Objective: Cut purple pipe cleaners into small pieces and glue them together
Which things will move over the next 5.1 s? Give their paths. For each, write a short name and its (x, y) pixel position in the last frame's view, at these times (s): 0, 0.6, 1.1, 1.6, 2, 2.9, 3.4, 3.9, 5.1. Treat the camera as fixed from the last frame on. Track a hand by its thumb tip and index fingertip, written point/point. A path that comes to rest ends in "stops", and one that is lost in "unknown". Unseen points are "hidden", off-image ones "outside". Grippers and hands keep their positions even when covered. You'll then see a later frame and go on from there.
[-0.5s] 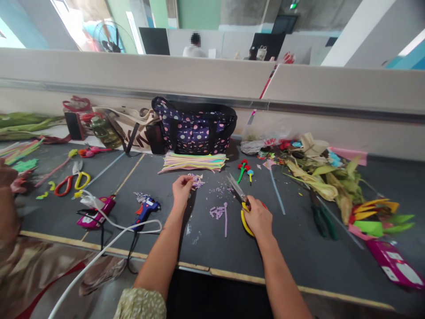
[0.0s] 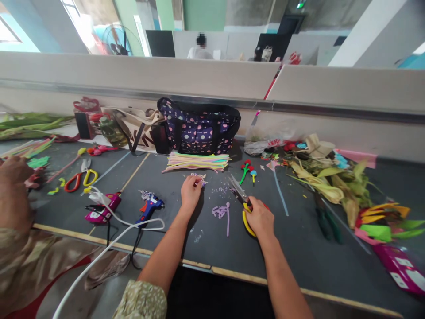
scissors with yellow and red handles: (246, 200) (245, 199) (245, 201) (242, 200) (236, 201) stops
small purple pipe cleaner piece: hidden hidden (216, 208) (217, 187) (215, 186) (218, 189) (218, 190) (218, 189) (218, 186)
left hand: (200, 183)/(202, 182) (214, 204)/(216, 207) (214, 206)/(216, 208) (218, 189)/(217, 186) (214, 186)/(213, 185) (220, 190)/(218, 189) (220, 190)/(217, 190) (220, 190)/(216, 191) (217, 187)/(215, 184)
right hand: (248, 208)/(247, 202) (248, 208)/(247, 202) (247, 209)/(246, 202) (246, 209)/(244, 202) (242, 210)/(238, 202) (238, 211)/(234, 200) (238, 211)/(234, 204) (238, 211)/(234, 207) (241, 211)/(237, 204)

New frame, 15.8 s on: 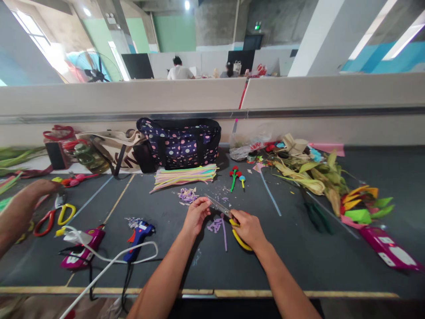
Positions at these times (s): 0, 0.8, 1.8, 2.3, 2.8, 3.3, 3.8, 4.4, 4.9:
scissors with yellow and red handles: (228, 214) (239, 205) (241, 206) (242, 207) (244, 202) (243, 202) (238, 204) (232, 210) (228, 212)
small purple pipe cleaner piece: (210, 203) (184, 193) hidden hidden hidden hidden hidden hidden hidden
small purple pipe cleaner piece: hidden hidden hidden hidden hidden (214, 223) (216, 222) (210, 202) (210, 203)
left hand: (210, 203)/(208, 201) (184, 194)/(184, 192) (213, 210)/(225, 196) (205, 206)/(214, 190) (208, 203)/(213, 199) (214, 222)/(214, 222) (214, 223)/(216, 224) (211, 203)/(210, 202) (212, 204)/(210, 201)
right hand: (237, 223)/(233, 220) (245, 217)/(243, 207) (248, 216)/(243, 202) (248, 216)/(242, 203) (249, 212)/(246, 202) (244, 209)/(244, 200) (239, 212)/(242, 197) (237, 218)/(233, 205) (231, 222)/(229, 209)

